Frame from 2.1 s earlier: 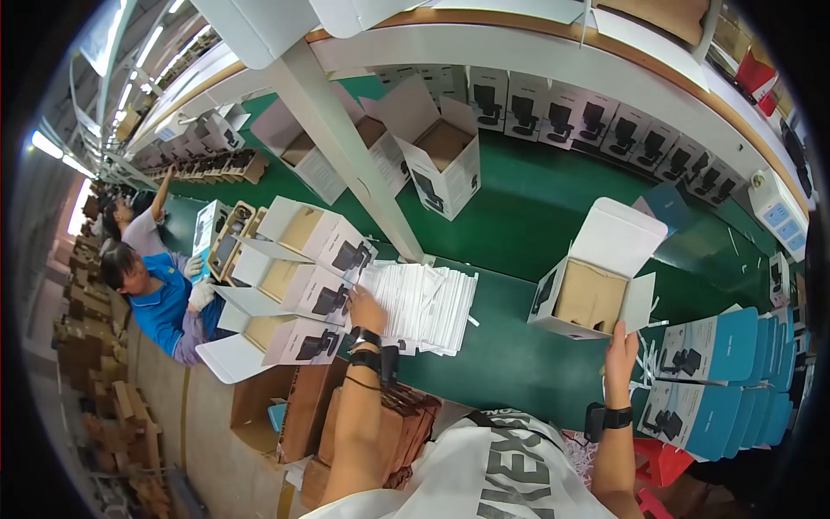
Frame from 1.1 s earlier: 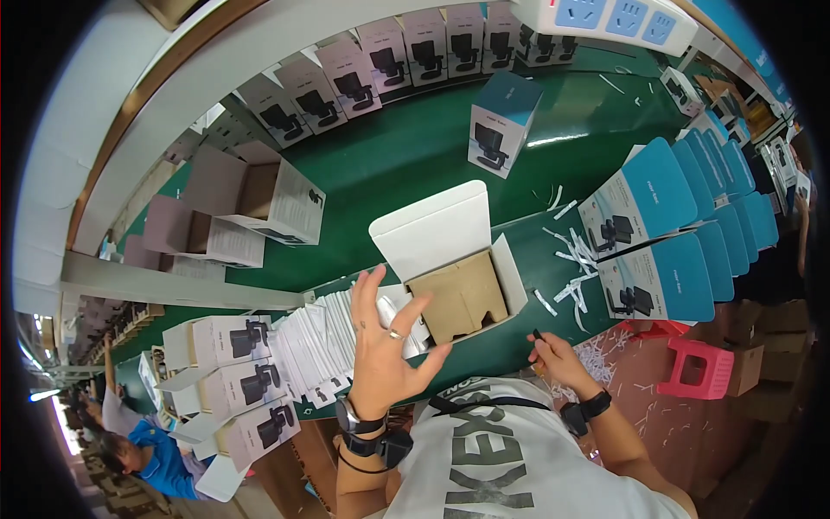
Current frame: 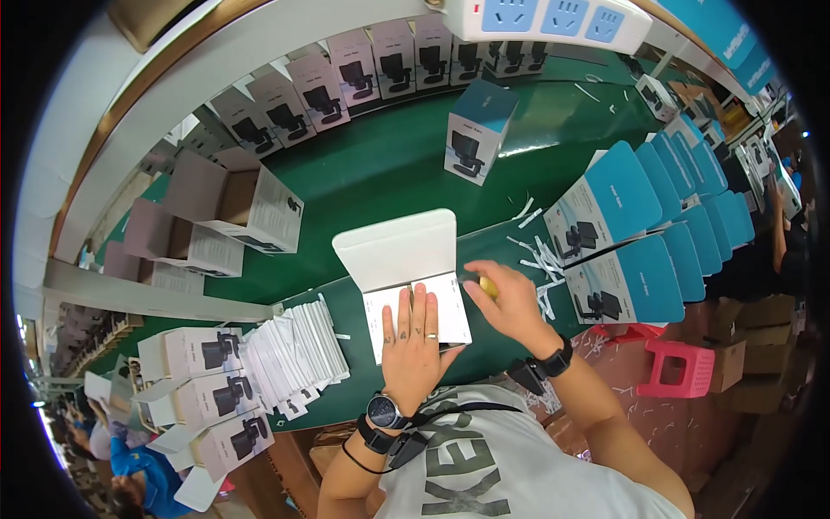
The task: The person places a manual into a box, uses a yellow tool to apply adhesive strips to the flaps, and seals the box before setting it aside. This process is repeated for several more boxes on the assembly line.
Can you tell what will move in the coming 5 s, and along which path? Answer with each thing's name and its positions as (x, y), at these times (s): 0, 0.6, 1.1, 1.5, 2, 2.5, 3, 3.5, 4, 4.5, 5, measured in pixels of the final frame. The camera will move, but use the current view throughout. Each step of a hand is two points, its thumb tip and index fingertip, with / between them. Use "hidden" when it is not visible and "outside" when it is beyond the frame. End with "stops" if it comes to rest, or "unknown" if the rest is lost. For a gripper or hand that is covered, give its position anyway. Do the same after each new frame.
white product box with teal lid: (410, 293) (413, 293) (416, 292) (418, 289) (419, 290) (418, 282) (408, 269) (399, 290) (393, 327) (387, 319) (376, 314)
yellow hand tool with dark blade: (485, 284) (476, 302) (482, 276) (489, 311) (509, 319) (476, 286) (387, 312) (500, 253) (472, 350) (464, 360) hidden
right hand: (471, 289)/(471, 267) (469, 292)/(471, 284) (468, 278)/(477, 274) (480, 324)/(487, 312) (494, 330)/(500, 326) (406, 302)/(410, 294) (365, 317)/(367, 308) (466, 256)/(473, 231) (444, 366)/(441, 327) (439, 346)/(436, 324) (433, 348)/(425, 324)

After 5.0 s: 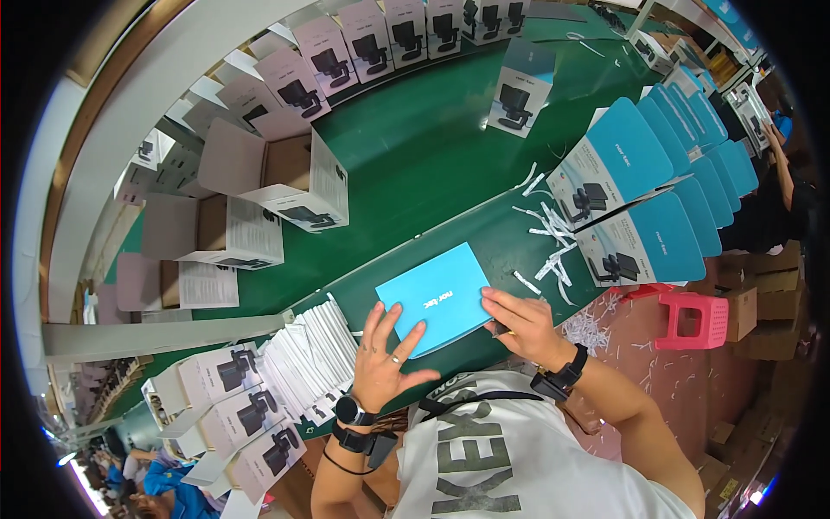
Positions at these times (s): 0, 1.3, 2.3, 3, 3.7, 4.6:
white product box with teal lid: (434, 298) (477, 106) (513, 111) stops
white product box with teal lid: (288, 176) (288, 176) (423, 254) (421, 282) (428, 279) (432, 285)
yellow hand tool with dark blade: hidden (560, 332) (500, 284) (478, 299) (481, 294) (492, 290)
left hand: (435, 366)/(427, 326) (455, 122)/(439, 88) (404, 330)/(408, 316) (276, 352)/(261, 345) (238, 372)/(220, 349) (430, 342)/(387, 296)
right hand: (490, 327)/(483, 301) (550, 324)/(540, 321) (470, 303)/(493, 256) (459, 306)/(471, 274) (463, 302)/(475, 273) (470, 299)/(475, 274)

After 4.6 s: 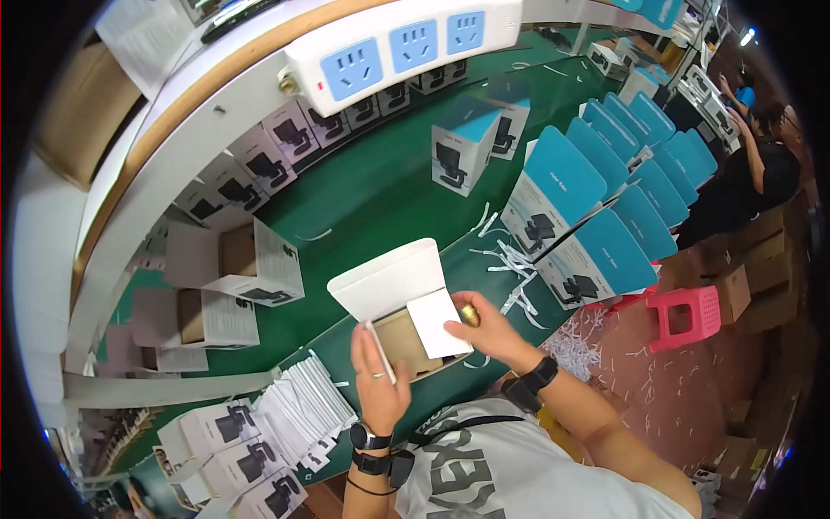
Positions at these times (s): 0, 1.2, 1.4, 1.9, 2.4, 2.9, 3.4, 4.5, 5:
white product box with teal lid: (405, 318) (402, 324) (402, 325) (402, 328) (398, 331) (398, 323) (405, 318) (382, 362) (378, 370)
yellow hand tool with dark blade: (468, 314) (456, 299) (468, 322) (476, 309) (495, 335) (447, 322) (371, 358) (455, 391) hidden
left hand: (416, 368)/(372, 333) (453, 374)/(421, 328) unknown
right hand: (448, 326)/(452, 302) (454, 298)/(452, 293) (458, 317)/(460, 310) (451, 322)/(464, 319) (478, 342)/(482, 341) (386, 341)/(384, 333) (367, 364)/(364, 358) (428, 392)/(419, 368) (426, 399)/(417, 381)

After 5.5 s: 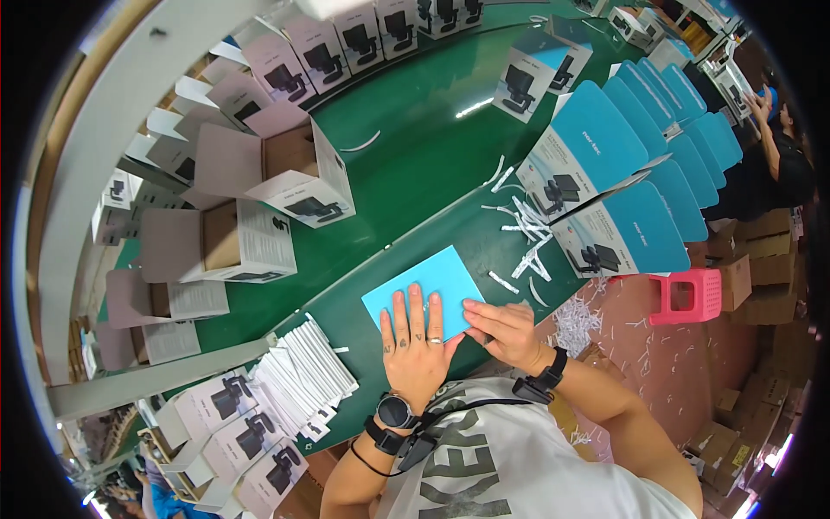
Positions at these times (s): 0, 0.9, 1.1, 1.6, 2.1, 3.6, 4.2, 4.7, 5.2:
white product box with teal lid: (423, 296) (479, 117) (485, 98) (500, 104) stops
white product box with teal lid: (288, 169) (288, 169) (288, 169) (316, 215) (386, 312) (384, 305) (385, 304) (399, 305) (379, 283)
yellow hand tool with dark blade: hidden (549, 337) (542, 346) (495, 250) (487, 324) (474, 272) (473, 292) (504, 257) (453, 273)
left hand: (458, 336)/(435, 295) (483, 141)/(447, 103) (474, 129)/(443, 95) (321, 294)/(343, 267) (279, 423)/(268, 418) (458, 352)/(422, 308) (459, 353)/(422, 308) (447, 360)/(416, 325) (450, 356)/(435, 330)
right hand: (472, 333)/(467, 318) (542, 311)/(535, 305) (537, 326)/(530, 321) (471, 266)/(468, 237) (464, 313)/(456, 278) (457, 279)/(458, 266) (457, 301)/(455, 283) (495, 274)/(496, 253) (386, 319)/(382, 312)

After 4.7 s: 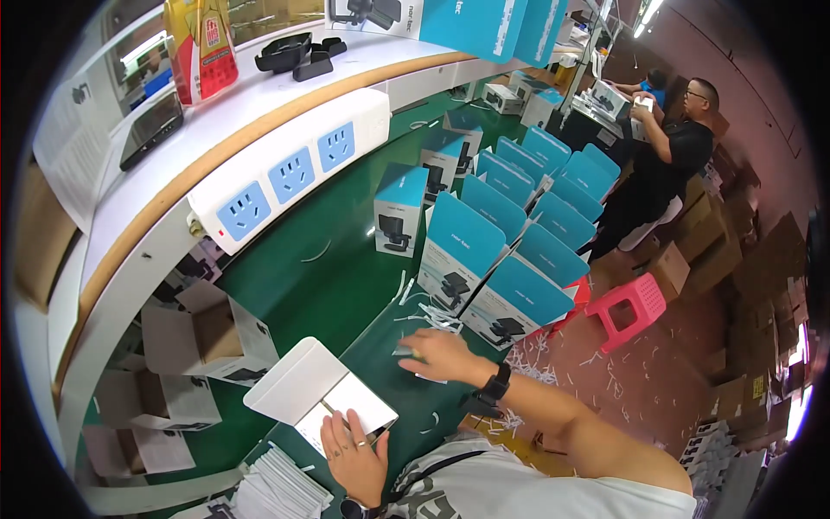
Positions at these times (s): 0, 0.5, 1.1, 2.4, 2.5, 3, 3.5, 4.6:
white product box with teal lid: (327, 402) (317, 384) (319, 391) (339, 421) (339, 419) (346, 415) (348, 411) (368, 213)
yellow hand tool with dark blade: (407, 350) (364, 373) (320, 431) (417, 421) (414, 423) hidden hidden (455, 364)
left hand: (382, 439)/(349, 416) (384, 435)/(366, 418) (384, 442)/(368, 427) (360, 460)/(336, 446) (362, 460)/(343, 447) (364, 464)/(344, 446) (372, 443)/(343, 406) (356, 252)/(344, 219)
right hand: (402, 365)/(400, 348) (324, 415)/(319, 410) (319, 439)/(312, 432) (397, 424)/(379, 408) (396, 423)/(377, 409) (401, 421)/(383, 406) (388, 439)/(369, 426) (450, 346)/(433, 339)

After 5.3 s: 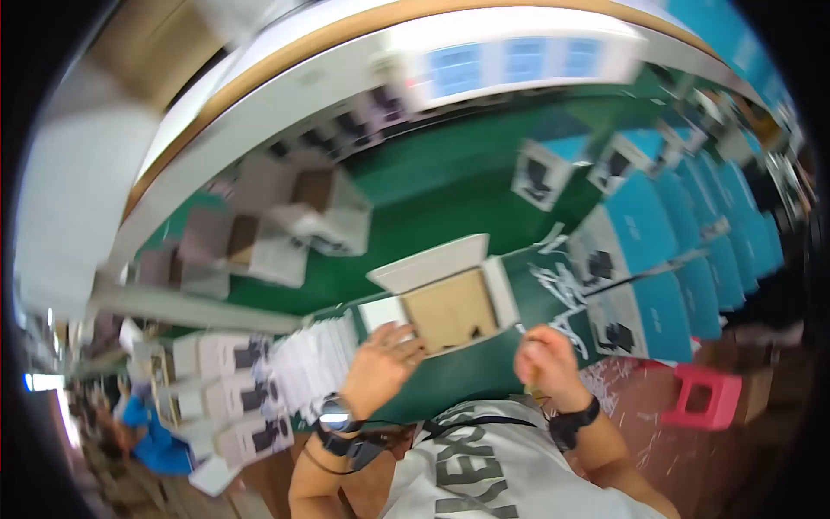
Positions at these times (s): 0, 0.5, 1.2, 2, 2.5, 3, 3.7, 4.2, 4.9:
white product box with teal lid: (441, 298) (452, 299) (447, 306) (439, 303) (442, 304) (444, 306) (447, 308) (440, 290) (424, 306)
yellow hand tool with dark blade: (536, 379) (534, 380) (512, 347) (504, 331) (513, 303) (512, 302) (556, 301) (472, 308) (520, 281)
left hand: (412, 362)/(423, 352) (296, 383)/(282, 375) (377, 374)/(309, 343) (472, 371)/(460, 325) (469, 370)/(464, 326) unknown
right hand: (530, 345)/(525, 347) (538, 338)/(530, 342) (491, 343)/(503, 320) (486, 331)/(492, 312) (497, 302)/(502, 295) (497, 300)/(503, 295) (532, 307)/(538, 294) (410, 320)/(410, 315) (490, 292)/(500, 256)

